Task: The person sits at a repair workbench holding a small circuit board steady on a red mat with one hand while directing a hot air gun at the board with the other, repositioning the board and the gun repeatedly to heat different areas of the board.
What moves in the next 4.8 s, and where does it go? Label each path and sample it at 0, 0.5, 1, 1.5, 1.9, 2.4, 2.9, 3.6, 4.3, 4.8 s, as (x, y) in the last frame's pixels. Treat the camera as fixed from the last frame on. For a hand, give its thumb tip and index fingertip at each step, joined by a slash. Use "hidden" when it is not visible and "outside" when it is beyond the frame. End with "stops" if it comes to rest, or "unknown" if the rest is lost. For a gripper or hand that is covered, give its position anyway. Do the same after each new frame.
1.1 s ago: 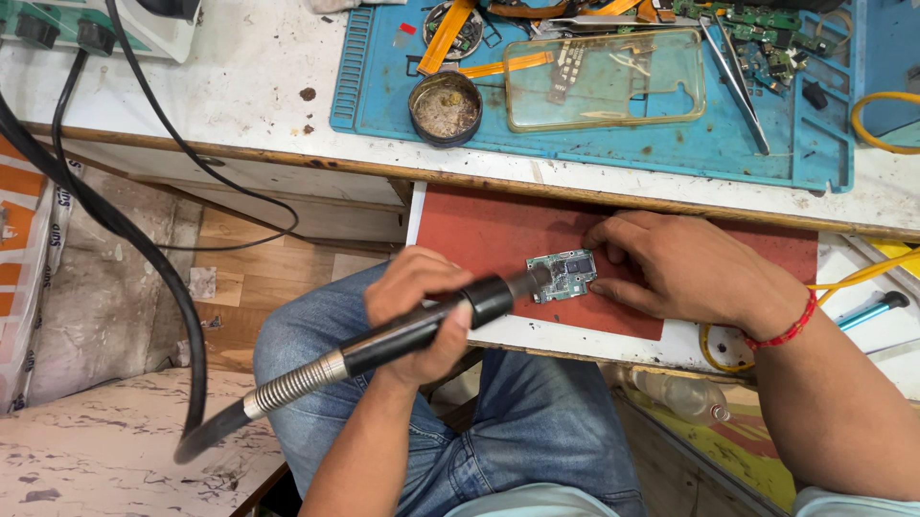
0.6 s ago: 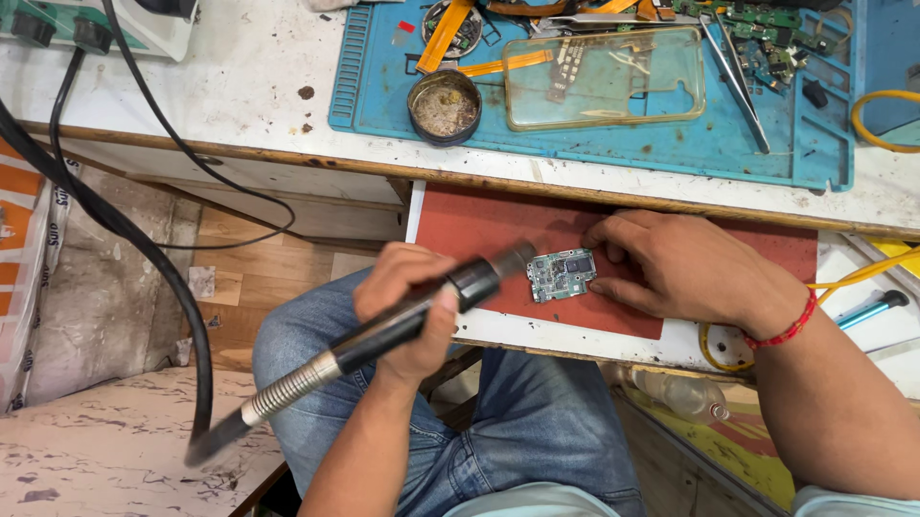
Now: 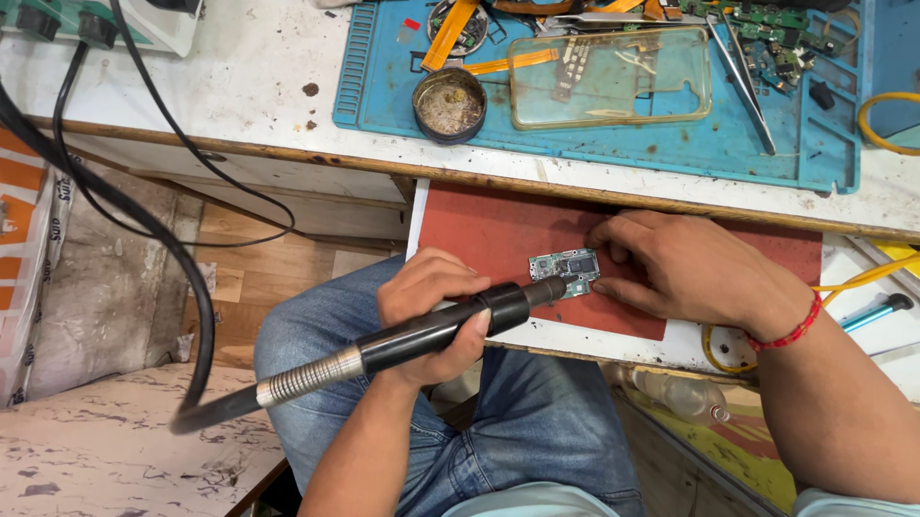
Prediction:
black hot air gun: (425, 333) (425, 336) (408, 330) (419, 321) (414, 306) (426, 285) (440, 301) (437, 322) (400, 300) (394, 298)
small green circuit board: (565, 271) (564, 273) (564, 273) (562, 268) (558, 260) (555, 251) (566, 257) (571, 268) (552, 266) (548, 265)
left hand: (483, 307)/(475, 278) (485, 313)/(477, 286) (469, 300)/(461, 275) (474, 293)/(468, 267) (474, 285)/(471, 259) (485, 269)/(478, 246) (498, 280)/(489, 254) (496, 303)/(491, 274) (460, 277)/(456, 253) (452, 279)/(452, 258)
right hand: (597, 293)/(592, 244) (598, 293)/(592, 244) (598, 293)/(592, 245) (598, 282)/(590, 238) (589, 275)/(589, 231) (589, 263)/(585, 221) (599, 270)/(599, 229) (604, 284)/(606, 245) (585, 277)/(584, 235) (582, 274)/(577, 234)

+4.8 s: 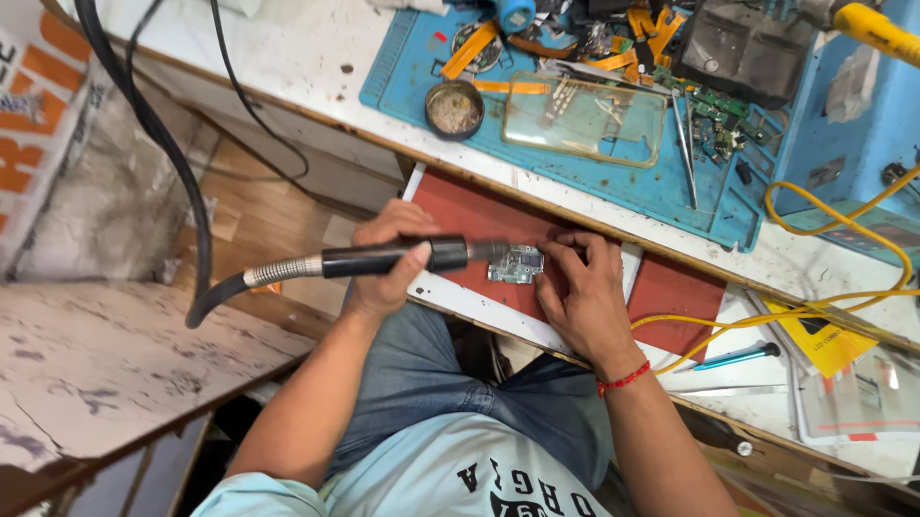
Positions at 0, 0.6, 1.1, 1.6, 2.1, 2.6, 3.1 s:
black hot air gun: (378, 258) (404, 272) (405, 283) (402, 276) (401, 276) (402, 270) (398, 265)
left hand: (430, 253)/(435, 238) (454, 268)/(455, 247) (456, 280)/(457, 259) (454, 271)/(454, 249) (454, 274)/(455, 251) (457, 275)/(457, 250) (454, 264)/(453, 243)
right hand: (541, 279)/(544, 244) (548, 285)/(557, 249) (551, 290)/(562, 253) (551, 282)/(559, 248) stops

